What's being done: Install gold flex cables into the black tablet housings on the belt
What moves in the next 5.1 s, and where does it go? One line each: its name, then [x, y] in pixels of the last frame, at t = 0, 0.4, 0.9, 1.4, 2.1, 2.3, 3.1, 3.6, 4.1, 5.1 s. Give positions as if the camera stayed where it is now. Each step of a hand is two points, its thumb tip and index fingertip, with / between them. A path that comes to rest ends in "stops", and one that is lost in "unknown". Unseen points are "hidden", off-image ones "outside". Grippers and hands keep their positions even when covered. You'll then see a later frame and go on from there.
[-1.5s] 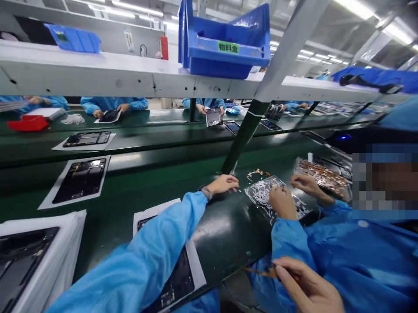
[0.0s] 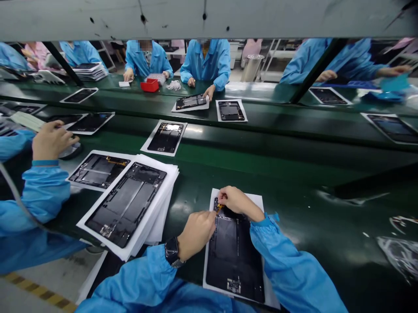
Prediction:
gold flex cable: [219, 210] [219, 210] [222, 215] [222, 213] [223, 214] [223, 215] [223, 216] [222, 217] [220, 219] [218, 219]
left hand: [213, 220]/[215, 220] [212, 226]/[217, 225] [223, 229]/[222, 233] [218, 232]/[225, 229] [218, 233]/[225, 230] [218, 233]/[225, 231] [220, 238]/[225, 231] [216, 241]/[222, 239] [210, 235]/[219, 231] [212, 246]/[216, 217]
right hand: [221, 202]/[220, 204] [220, 203]/[222, 198] [221, 206]/[222, 196] [221, 204]/[224, 198] [224, 203]/[225, 197] [223, 203]/[225, 197] [243, 190]/[232, 186] [240, 228]/[241, 231] [226, 238]/[224, 239] [221, 240]/[217, 236]

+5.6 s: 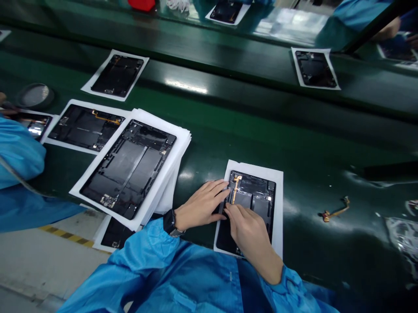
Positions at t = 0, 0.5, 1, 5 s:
gold flex cable: [234, 192] [234, 191] [237, 191] [216, 78]
gold flex cable: [338, 211] [338, 211] [338, 211] [332, 228]
left hand: [225, 218]/[235, 192] [225, 218]/[234, 192] [229, 221]/[238, 200] unknown
right hand: [231, 211]/[225, 211] [234, 211]/[230, 212] [268, 211]/[268, 206] [400, 258]/[378, 244]

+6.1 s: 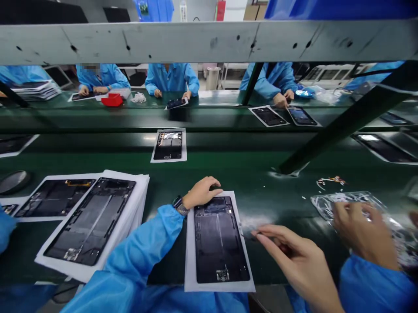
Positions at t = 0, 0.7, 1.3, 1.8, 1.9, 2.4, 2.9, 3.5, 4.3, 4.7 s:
gold flex cable: [246, 231] [200, 212] stops
left hand: [220, 193]/[222, 191] [195, 227]/[199, 227] [199, 223]/[202, 222] [200, 224]/[202, 223] [199, 224]/[201, 223] [200, 226]/[205, 222] [201, 229]/[205, 226] [201, 229]/[206, 226] [202, 229]/[205, 226] [205, 232]/[206, 226]
right hand: [260, 237]/[258, 232] [198, 202]/[198, 203] [200, 203]/[204, 197] [200, 204]/[205, 197] [201, 205]/[203, 197] [202, 201]/[204, 196] [203, 202]/[204, 194] [202, 201]/[205, 194] [202, 202]/[205, 194] [207, 197]/[206, 192]

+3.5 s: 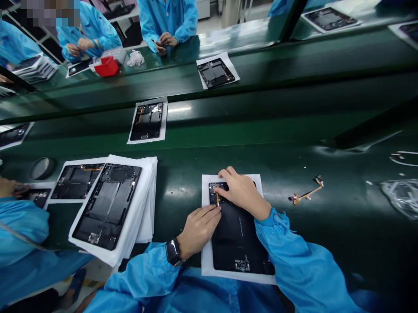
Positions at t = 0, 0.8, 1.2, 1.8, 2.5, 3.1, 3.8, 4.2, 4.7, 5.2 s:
gold flex cable: [217, 199] [218, 200] [218, 198] [222, 196] [227, 198] [229, 200] [229, 200] [230, 198] [160, 122] [160, 122]
left hand: [217, 219]/[223, 216] [218, 219]/[222, 216] [222, 223]/[223, 216] [215, 225]/[222, 216] [211, 230]/[220, 224] [213, 234]/[213, 206] [214, 234]/[214, 205] [216, 237]/[214, 205] [216, 206]/[217, 192] [219, 178]/[217, 180]
right hand: [218, 187]/[221, 178] [218, 187]/[221, 178] [223, 183]/[222, 177] [240, 210]/[246, 218] [228, 224]/[223, 221] [220, 227]/[214, 223] [216, 228]/[209, 225] [220, 227]/[216, 225] [239, 211]/[237, 210] [298, 200]/[294, 198]

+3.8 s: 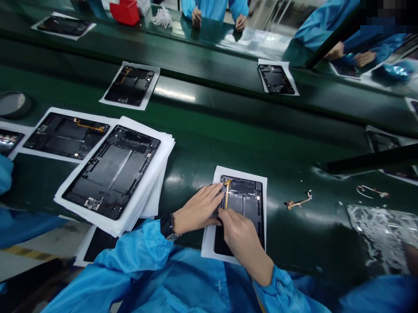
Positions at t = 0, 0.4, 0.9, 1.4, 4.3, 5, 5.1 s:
gold flex cable: [227, 195] [226, 197] [187, 88] stops
gold flex cable: [300, 203] [300, 203] [300, 203] [302, 198] [270, 246] [220, 184] [219, 183]
black tablet housing: [240, 217] [240, 217] [240, 217] [236, 218] [196, 102] stops
black tablet housing: [112, 172] [112, 172] [112, 172] [112, 172] [236, 218] [232, 215] [232, 215]
left hand: [220, 221]/[229, 195] [221, 224]/[229, 195] [230, 196]/[233, 184] [233, 171]/[230, 173] [262, 178]/[261, 176] [219, 195]/[221, 197] [219, 195]/[220, 198]
right hand: [227, 216]/[218, 212] [230, 215]/[224, 213] [256, 204]/[251, 203] [298, 205]/[291, 203] [336, 269]/[322, 254] [225, 175]/[223, 175] [223, 175]/[222, 174]

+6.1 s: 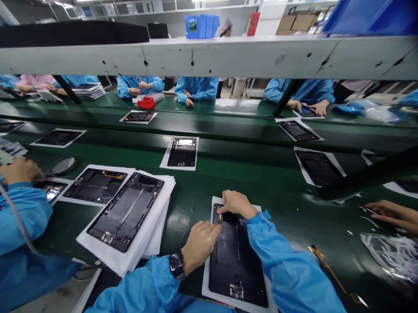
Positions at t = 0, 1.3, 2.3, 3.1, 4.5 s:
left hand: [217, 231]/[221, 229] [219, 238]/[224, 236] [217, 249]/[224, 232] [215, 237]/[219, 238] [216, 237]/[220, 234]
right hand: [219, 211]/[225, 203] [220, 208]/[225, 203] [244, 227]/[243, 227] [223, 240]/[219, 240] [335, 240]/[340, 238]

